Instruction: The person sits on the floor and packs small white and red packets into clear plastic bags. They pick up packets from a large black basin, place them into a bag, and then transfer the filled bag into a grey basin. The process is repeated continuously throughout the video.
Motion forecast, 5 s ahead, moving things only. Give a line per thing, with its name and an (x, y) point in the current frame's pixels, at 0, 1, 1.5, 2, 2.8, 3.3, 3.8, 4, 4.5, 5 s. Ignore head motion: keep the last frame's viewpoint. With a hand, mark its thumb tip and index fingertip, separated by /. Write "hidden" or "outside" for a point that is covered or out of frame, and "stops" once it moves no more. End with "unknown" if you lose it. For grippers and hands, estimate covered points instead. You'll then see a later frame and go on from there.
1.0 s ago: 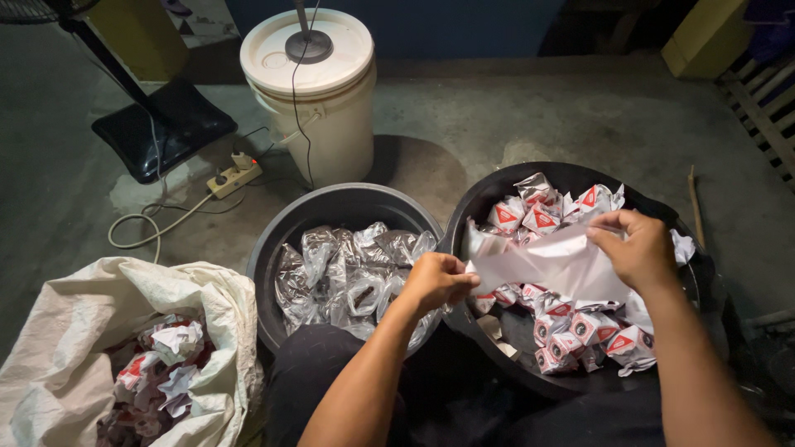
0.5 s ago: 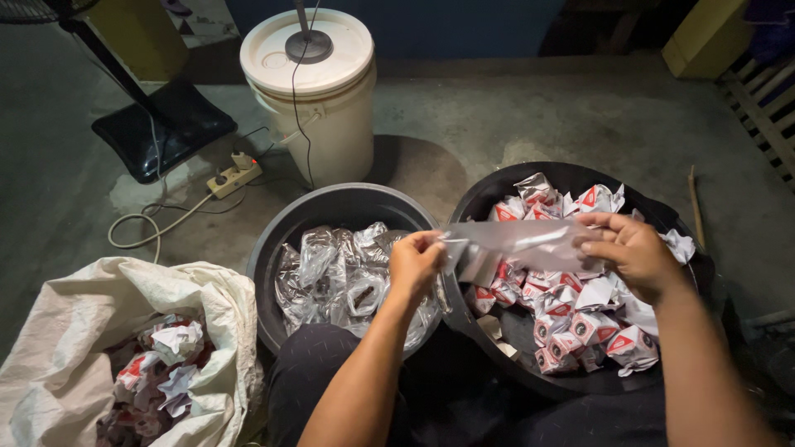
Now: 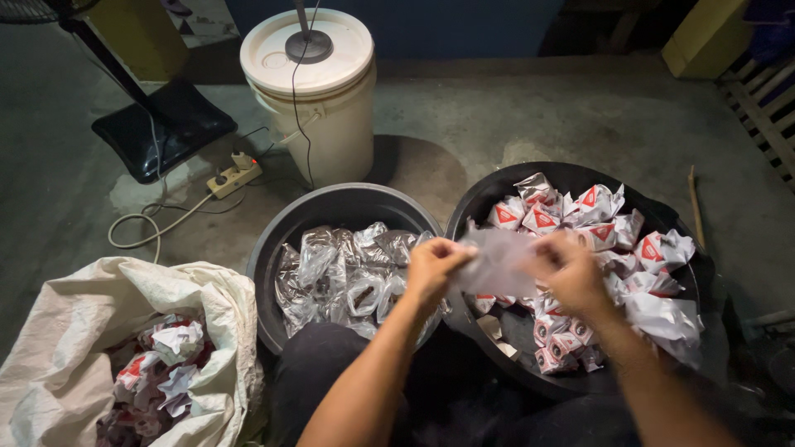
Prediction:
clear plastic bag: (499, 262) (507, 270) (516, 258) (511, 241) (514, 273) (475, 255) (482, 256) (485, 259) (487, 256) (494, 253)
white and red packet: (595, 327) (595, 327) (595, 327) (595, 327) (585, 323) (582, 322) (578, 321) (574, 290) (521, 277) (532, 259)
left hand: (474, 253)/(467, 257) (499, 273)/(488, 267) (510, 294)/(508, 269) (478, 261)/(486, 255) (500, 266)/(494, 252) (454, 235)/(443, 222) (470, 245)/(479, 239) (484, 257)/(485, 249) (519, 277)/(522, 273) (485, 240)/(489, 246)
right hand: (519, 262)/(528, 249) (524, 256)/(523, 250) (532, 257)/(537, 243) (513, 283)/(514, 280) (547, 268)/(547, 256) (560, 328)/(602, 315) (557, 339)/(596, 316) (558, 315)/(590, 282) (505, 312)/(534, 253) (511, 287)/(534, 236)

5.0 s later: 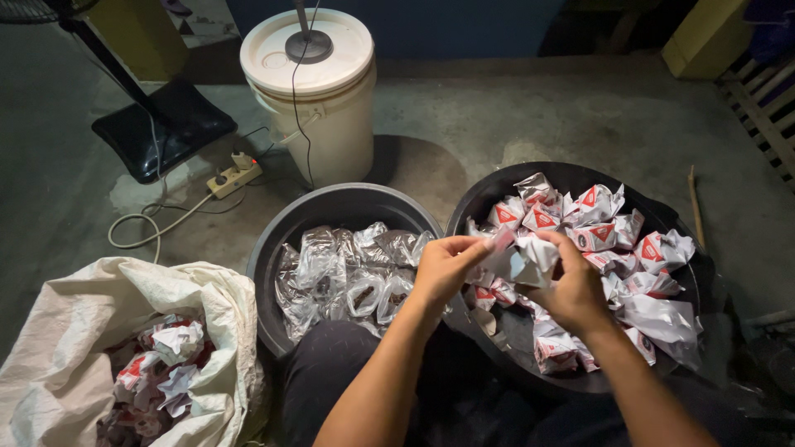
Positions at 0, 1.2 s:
clear plastic bag: (496, 255) (479, 263)
left hand: (487, 242)/(491, 247) (475, 244)/(477, 256)
right hand: (513, 288)/(536, 237) (533, 305)/(551, 251)

